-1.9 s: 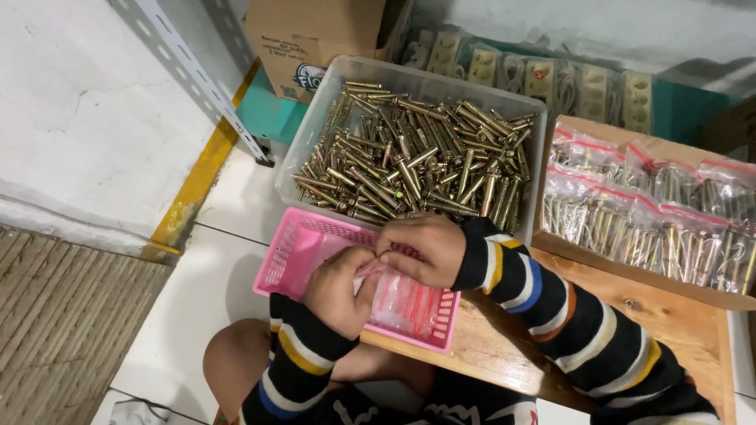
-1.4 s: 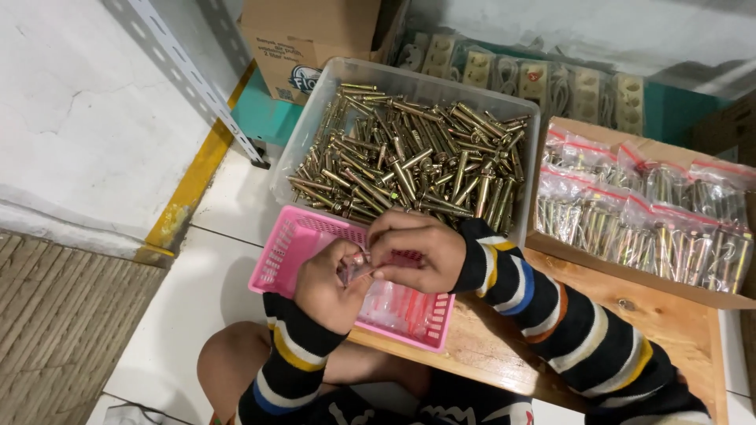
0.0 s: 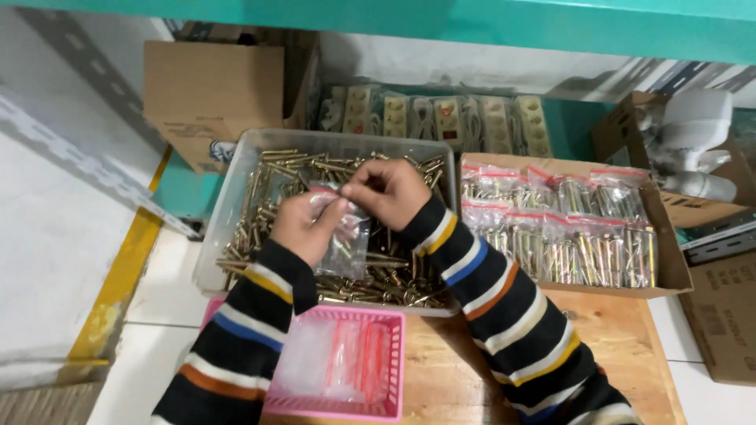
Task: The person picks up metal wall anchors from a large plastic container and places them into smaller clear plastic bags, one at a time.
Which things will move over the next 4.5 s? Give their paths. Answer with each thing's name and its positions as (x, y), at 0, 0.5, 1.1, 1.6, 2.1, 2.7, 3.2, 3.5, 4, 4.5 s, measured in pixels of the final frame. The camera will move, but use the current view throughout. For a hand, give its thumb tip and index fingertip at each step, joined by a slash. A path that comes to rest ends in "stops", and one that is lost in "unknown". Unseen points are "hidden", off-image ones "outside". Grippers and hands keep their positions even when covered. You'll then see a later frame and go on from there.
small clear zip bag with red strip: (339, 231) (338, 221) (310, 202) (310, 200) (316, 203) (323, 210) stops
brass-colored metal wall anchor: hidden hidden hidden (348, 253) (350, 190) (354, 177) (346, 183) (361, 165) (352, 176) (368, 167)
left hand: (348, 204)/(350, 205) (342, 204)/(340, 203) (310, 186)/(312, 186) (309, 187)/(311, 182) (316, 188)/(320, 186) (321, 189)/(329, 188) (318, 193)/(324, 190) (317, 190)/(326, 190) (318, 189)/(325, 190) (336, 195)/(330, 188)
right hand: (345, 185)/(352, 188) (344, 178)/(352, 186) (351, 236)/(354, 229) (359, 275)/(353, 250) (353, 196)/(340, 180) (361, 171)/(338, 176) (349, 173)/(338, 167) (349, 175)/(346, 156) (355, 172)/(338, 173) (366, 147)/(359, 137)

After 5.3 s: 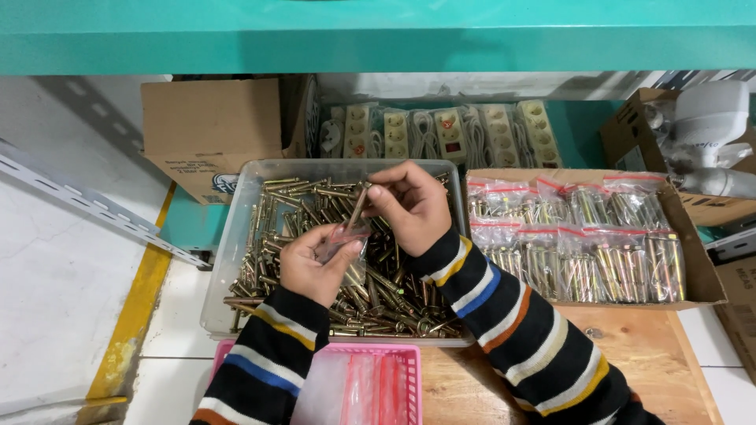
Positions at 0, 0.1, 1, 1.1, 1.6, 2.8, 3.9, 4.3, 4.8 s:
small clear zip bag with red strip: (343, 251) (342, 251) (338, 247) (335, 247) (341, 237) (310, 228) (316, 237) stops
brass-colored metal wall anchor: (357, 210) (353, 216) (346, 259) (344, 260) (343, 246) (328, 240) (328, 252) stops
left hand: (369, 244)/(352, 232) (369, 244)/(351, 231) (342, 229)/(351, 245) (340, 228)/(350, 243) (364, 250)/(351, 232) (318, 221)/(322, 221) (314, 225)/(329, 228) (313, 225)/(327, 228) (320, 226)/(333, 227)
right hand: (374, 186)/(374, 175) (368, 193)/(368, 181) (349, 221)/(352, 225) (346, 231)/(351, 231) (351, 220)/(362, 214) (356, 255)/(358, 239) (348, 257)/(348, 236) (349, 243)/(339, 236) (345, 255)/(339, 232)

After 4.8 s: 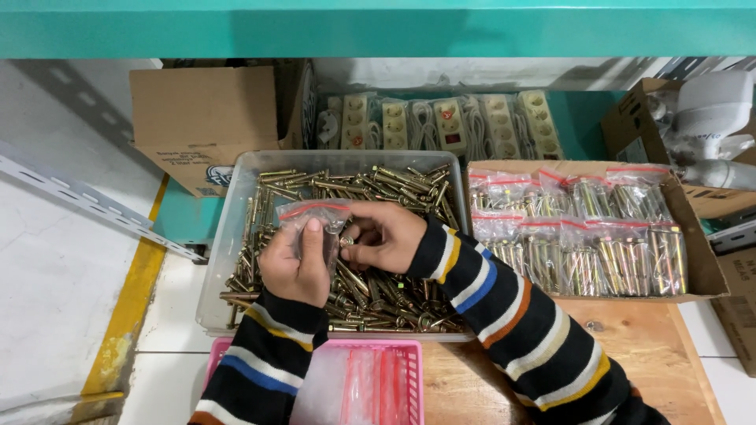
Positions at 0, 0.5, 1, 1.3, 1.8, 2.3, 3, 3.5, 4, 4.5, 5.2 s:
small clear zip bag with red strip: (314, 230) (315, 231) (314, 233) (316, 228) (323, 233) (335, 238) (335, 239) (337, 234) (339, 233) (300, 216) (298, 220)
brass-colored metal wall anchor: (348, 241) (361, 235) (355, 223) (361, 198) (369, 177) (359, 201) (346, 245) (352, 244) (353, 241) (308, 228) (305, 230)
left hand: (317, 220)/(332, 221) (314, 217)/(327, 221) (311, 219)/(329, 225) (323, 218)/(327, 220) (331, 225)/(326, 219) (357, 238)/(336, 229) (334, 223)/(346, 238) (363, 243)/(350, 226) (359, 244)/(356, 223) (314, 221)/(308, 212) (309, 220)/(306, 211)
right hand: (343, 249)/(337, 226) (343, 250)/(342, 211) (346, 236)/(346, 207) (357, 204)/(354, 185) (392, 163)/(393, 147) (374, 182)/(377, 162) (342, 226)/(343, 223) (351, 212)/(350, 211) (349, 213)/(347, 208) (347, 240)/(340, 235) (362, 276)/(352, 231)

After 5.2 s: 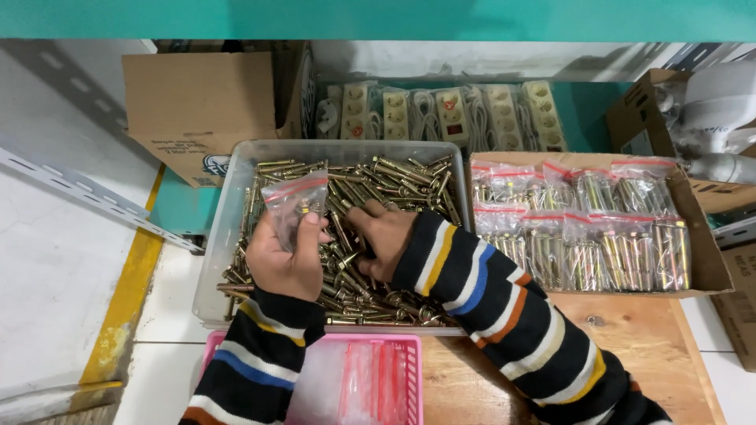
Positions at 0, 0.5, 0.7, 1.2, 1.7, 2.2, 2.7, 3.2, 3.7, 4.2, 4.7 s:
small clear zip bag with red strip: (298, 209) (301, 210) (300, 210) (304, 213) (306, 214) (305, 213) (303, 211) (308, 211) (328, 221) (336, 226) (348, 229)
brass-colored metal wall anchor: hidden hidden hidden hidden hidden hidden (344, 234) (359, 190) (382, 176) (374, 179) (358, 199)
left hand: (310, 209)/(306, 200) (313, 211)/(312, 205) (313, 213)/(311, 203) (316, 213)/(314, 203) (318, 216)/(315, 204) (318, 216)/(315, 204) (317, 215)/(313, 204) (322, 214)/(319, 202) (319, 213)/(337, 205) (340, 217)/(349, 228) (347, 220)/(358, 221)
right hand: (362, 267)/(352, 221) (360, 269)/(352, 262) (365, 267)/(363, 250) (373, 257)/(349, 235) (370, 259)/(356, 249) (356, 276)/(345, 258) (350, 257)/(346, 243) (359, 204)/(348, 172) (383, 167)/(375, 151) (398, 159)/(397, 142) (373, 179)/(389, 166)

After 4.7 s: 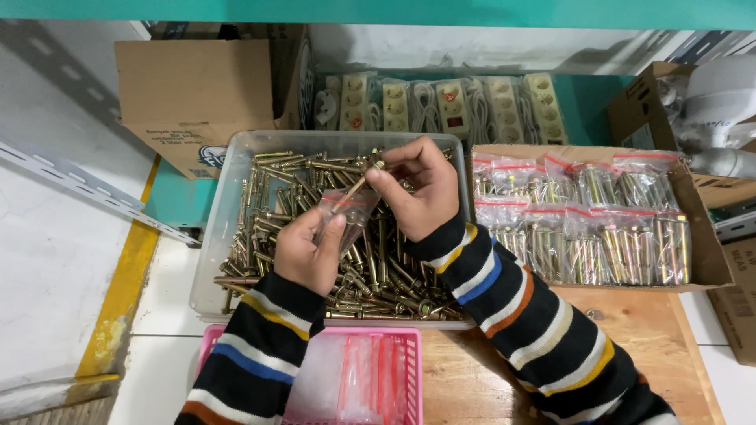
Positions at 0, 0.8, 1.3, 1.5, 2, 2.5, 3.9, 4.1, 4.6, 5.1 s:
small clear zip bag with red strip: (346, 220) (343, 225) (338, 225) (337, 219) (313, 206) (290, 199) (309, 206) (317, 209) stops
brass-colored metal wall anchor: (357, 189) (348, 231) (337, 236) (340, 230) hidden hidden hidden hidden hidden hidden
brass-colored metal wall anchor: hidden hidden hidden hidden hidden hidden (372, 197) (377, 197) (371, 211) (369, 222)
left hand: (345, 211)/(357, 211) (330, 205)/(351, 230) (325, 202)/(342, 230) (344, 220)/(346, 202) (323, 204)/(321, 196) (302, 196)/(302, 196) (319, 202)/(321, 196) (328, 204)/(330, 198) stops
right hand: (372, 169)/(389, 155) (350, 198)/(350, 208) (341, 215)/(346, 208) (344, 202)/(344, 204) (363, 189)/(359, 170) (358, 281)/(344, 271) (371, 182)/(365, 197) (375, 177)/(363, 197) (357, 225)/(355, 214) (351, 240)/(356, 223)

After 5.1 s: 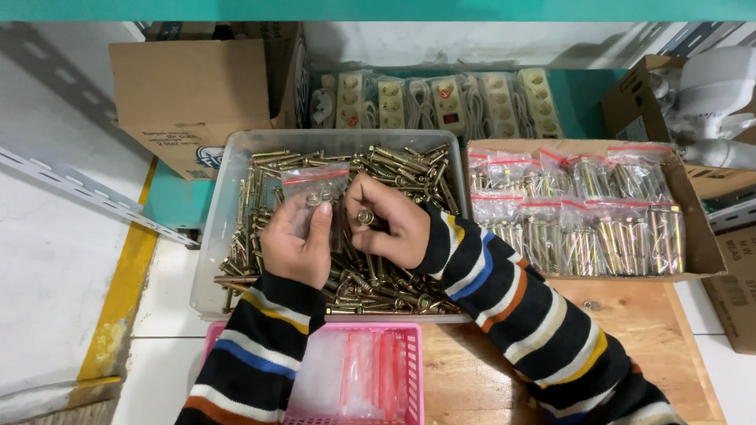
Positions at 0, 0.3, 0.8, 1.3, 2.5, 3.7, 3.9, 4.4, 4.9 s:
small clear zip bag with red strip: (317, 204) (317, 204) (317, 205) (319, 209) (349, 223) (348, 232) (351, 231) (341, 219) (349, 213)
brass-colored metal wall anchor: (365, 218) (365, 219) (362, 219) (359, 190) (354, 198) (340, 237) (341, 235) hidden hidden
left hand: (330, 202)/(326, 199) (330, 202)/(326, 198) (331, 203)/(327, 198) (316, 204)/(334, 198) (341, 214)/(360, 205) (321, 209)/(348, 225) (368, 239)/(366, 233) (351, 227)/(352, 209) (342, 213)/(353, 218)
right hand: (348, 236)/(352, 220) (352, 231)/(353, 218) (343, 242)/(353, 224) (358, 178)/(350, 158) (357, 179)/(362, 158) (345, 201)/(338, 200) (348, 199)/(341, 197) (348, 187)/(353, 186) (356, 175)/(356, 185)

